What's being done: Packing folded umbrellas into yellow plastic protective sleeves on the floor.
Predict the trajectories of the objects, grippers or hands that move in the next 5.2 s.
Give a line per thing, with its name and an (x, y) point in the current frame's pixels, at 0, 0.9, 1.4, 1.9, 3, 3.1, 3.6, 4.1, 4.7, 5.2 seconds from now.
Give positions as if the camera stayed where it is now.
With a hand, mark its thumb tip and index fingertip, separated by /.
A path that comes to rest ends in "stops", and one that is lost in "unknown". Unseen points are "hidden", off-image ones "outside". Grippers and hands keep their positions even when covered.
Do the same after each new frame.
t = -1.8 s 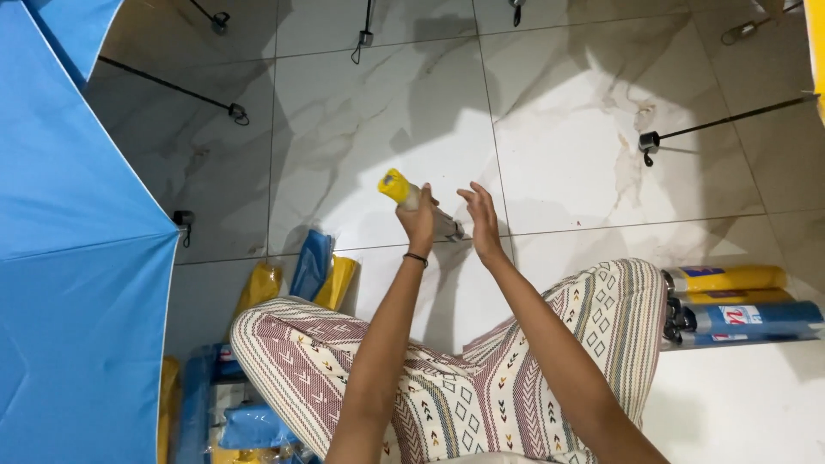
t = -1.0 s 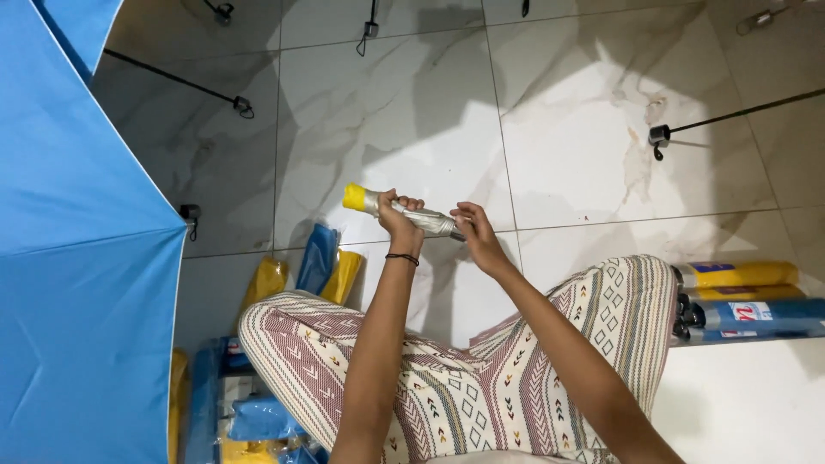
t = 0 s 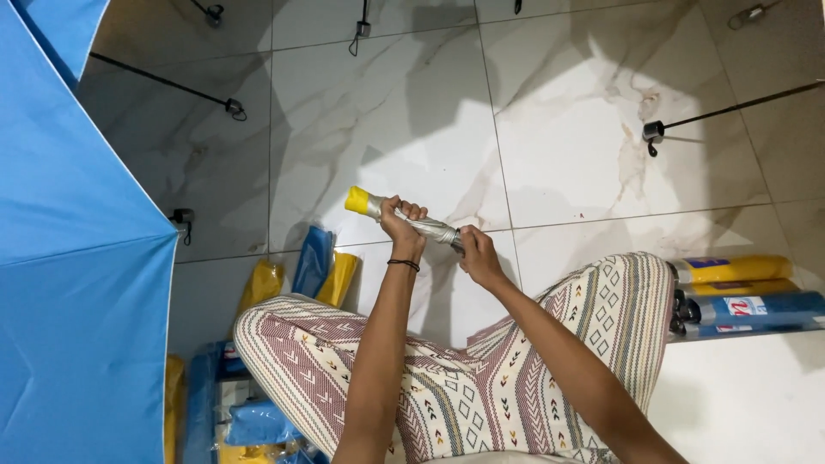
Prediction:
folded silver umbrella with yellow tip: (407, 220) (422, 217) (427, 226) (410, 226) (461, 201) stops
left hand: (397, 196)/(397, 207) (416, 195)/(414, 207) (416, 203)/(417, 215) (393, 201)/(399, 213) (472, 217)/(460, 212) (473, 217)/(461, 213) (465, 231)/(457, 223) (433, 219)/(429, 205) (265, 263)/(250, 259) (302, 330)/(282, 315)
right hand: (464, 228)/(455, 241) (507, 210)/(475, 217) (502, 206)/(470, 216) (464, 224)/(456, 228) (459, 230)/(458, 242) (460, 230)/(459, 242) (457, 240)/(468, 222) (462, 221)/(474, 204) (303, 250)/(299, 224) (297, 308)/(279, 294)

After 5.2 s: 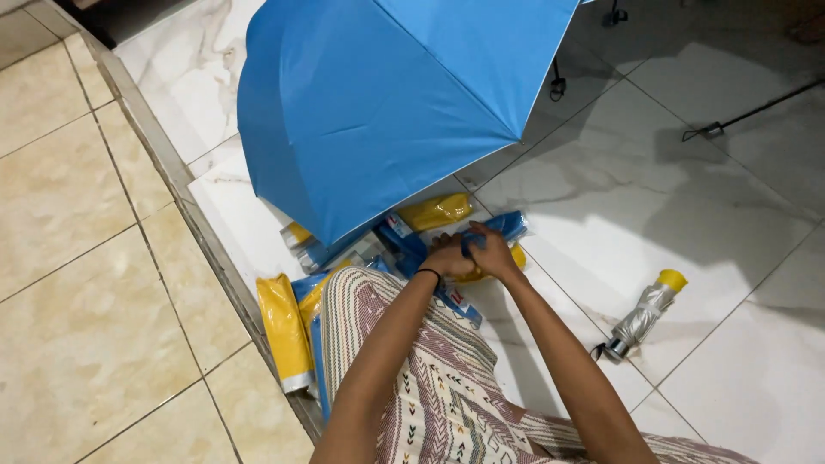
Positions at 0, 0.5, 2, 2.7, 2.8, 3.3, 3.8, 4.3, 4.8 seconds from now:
yellow fabric umbrella sleeve: (480, 271) (475, 265) (625, 324) (618, 317) (617, 310) (631, 303) (630, 315) (735, 351) (632, 291)
clear plastic wrapper: (480, 271) (476, 266) (669, 337) (684, 337) (694, 332) (745, 330) (760, 347) (727, 329) outside
left hand: (471, 260)/(463, 236) (459, 277)/(466, 255) (668, 354)/(654, 338) (656, 334)/(647, 315) (654, 327)/(644, 310) (633, 332)/(651, 294) (599, 305)/(634, 291) (568, 296)/(599, 263) (655, 282)/(645, 270)
right hand: (474, 243)/(472, 222) (490, 284)/(484, 255) (634, 349)/(652, 339) (604, 352)/(627, 341) (609, 352)/(630, 338) (703, 337)/(734, 320) (694, 370)/(700, 367) (816, 427)/(804, 412) (699, 349)/(694, 344)

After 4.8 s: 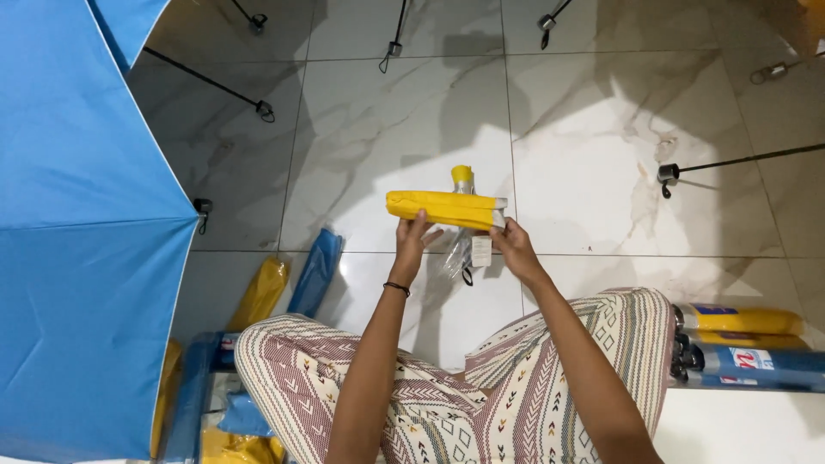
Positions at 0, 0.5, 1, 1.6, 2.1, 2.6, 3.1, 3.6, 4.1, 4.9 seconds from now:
yellow fabric umbrella sleeve: (446, 210) (435, 246) (459, 256) (462, 250) (465, 244) (455, 225) (461, 222) (459, 220) (458, 219) (468, 223)
left hand: (425, 208)/(420, 200) (420, 211)/(411, 208) (467, 235)/(454, 220) (453, 221)/(456, 218) (449, 223)/(444, 217) (464, 229)/(465, 223) (472, 232)/(470, 228) (462, 229)/(464, 230) stops
right hand: (493, 222)/(490, 220) (484, 239)/(484, 240) (474, 227)/(471, 223) (477, 222)/(473, 219) (476, 221)/(475, 218) (468, 233)/(466, 223) (472, 232)/(469, 227) (472, 231)/(468, 234) (472, 227)/(465, 226) (469, 234)/(466, 234)

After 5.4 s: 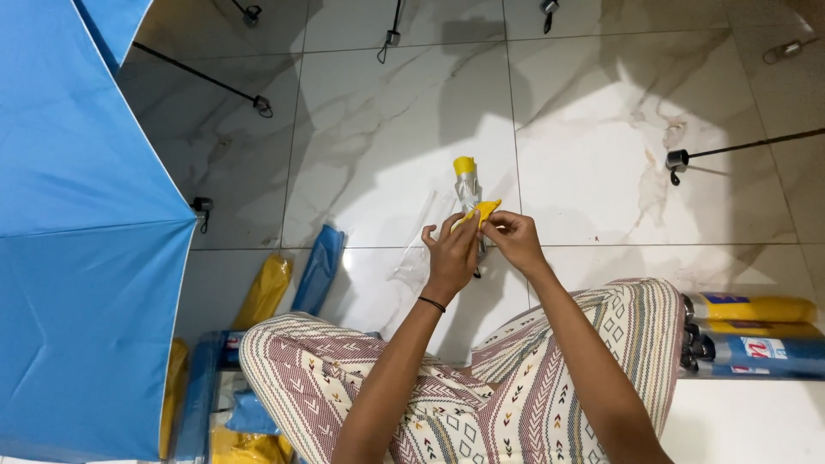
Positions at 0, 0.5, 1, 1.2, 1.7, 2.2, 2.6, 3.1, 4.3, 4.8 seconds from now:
yellow fabric umbrella sleeve: (481, 213) (482, 212) (480, 213) (481, 214) (470, 234) (477, 260) (464, 244) (437, 224) (448, 213) (430, 202)
left hand: (476, 234)/(480, 212) (473, 233)/(482, 213) (467, 232)/(477, 217) (466, 232)/(476, 215) (439, 218)/(451, 218) (449, 220)/(459, 220) (420, 211)/(431, 210) (384, 207)/(391, 212) (453, 214)/(452, 214) (436, 209)/(440, 200)
right hand: (479, 223)/(478, 224) (484, 224)/(478, 226) (481, 225)/(477, 229) (482, 225)/(475, 226) (487, 215)/(486, 204) (486, 211)/(482, 212) (474, 229)/(471, 222) (470, 236)/(468, 236) (457, 265)/(454, 249) (471, 260)/(472, 239)

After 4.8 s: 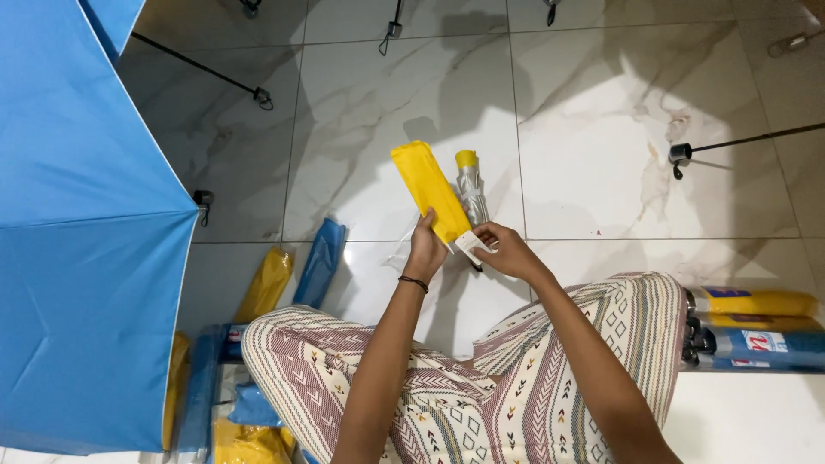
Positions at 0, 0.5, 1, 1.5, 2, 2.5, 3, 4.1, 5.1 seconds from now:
folded silver umbrella with yellow tip: (473, 200) (473, 200) (473, 200) (473, 200) (468, 203) (476, 217) (461, 226) (452, 229) (459, 251)
yellow fabric umbrella sleeve: (431, 195) (439, 191) (463, 200) (458, 206) (437, 218) (426, 215) (406, 208) (373, 195) (383, 194)
left hand: (437, 201)/(441, 192) (442, 204)/(445, 195) (459, 211)/(467, 204) (459, 209)/(466, 210) (447, 211)/(451, 210) (439, 211)/(446, 212) (413, 205)/(421, 204) (386, 207)/(398, 195) (397, 203)/(406, 200)
right hand: (472, 252)/(472, 232) (481, 221)/(478, 219) (506, 196)/(485, 223) (483, 215)/(481, 207) (466, 236)/(484, 211) (479, 234)/(479, 237) (478, 252)/(479, 230) (485, 249)/(483, 226) (476, 263)/(469, 250)

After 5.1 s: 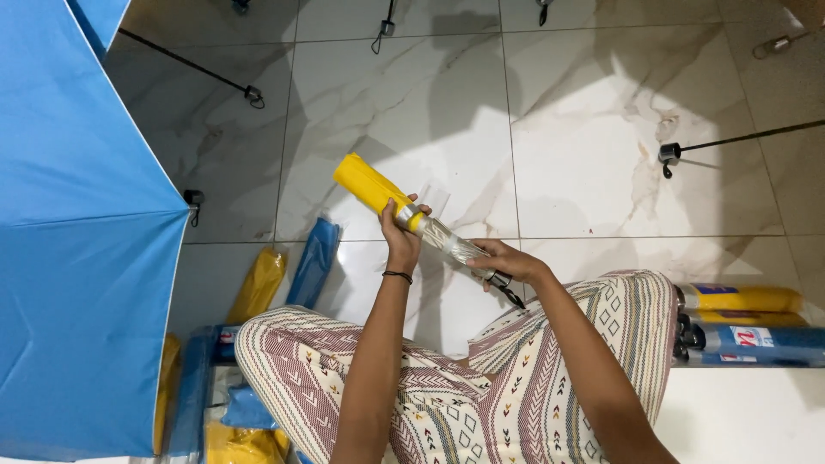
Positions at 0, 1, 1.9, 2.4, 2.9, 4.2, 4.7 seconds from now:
folded silver umbrella with yellow tip: (455, 247) (443, 236) (437, 229) (435, 225) (431, 228) (424, 229) (420, 228)
yellow fabric umbrella sleeve: (378, 192) (355, 200) (359, 200) (355, 205) stops
right hand: (471, 260)/(464, 248) (484, 264)/(485, 239) (479, 240)/(479, 262) (478, 251)/(483, 231) (480, 223)/(476, 252) (472, 228)/(469, 262) (464, 242)/(466, 252)

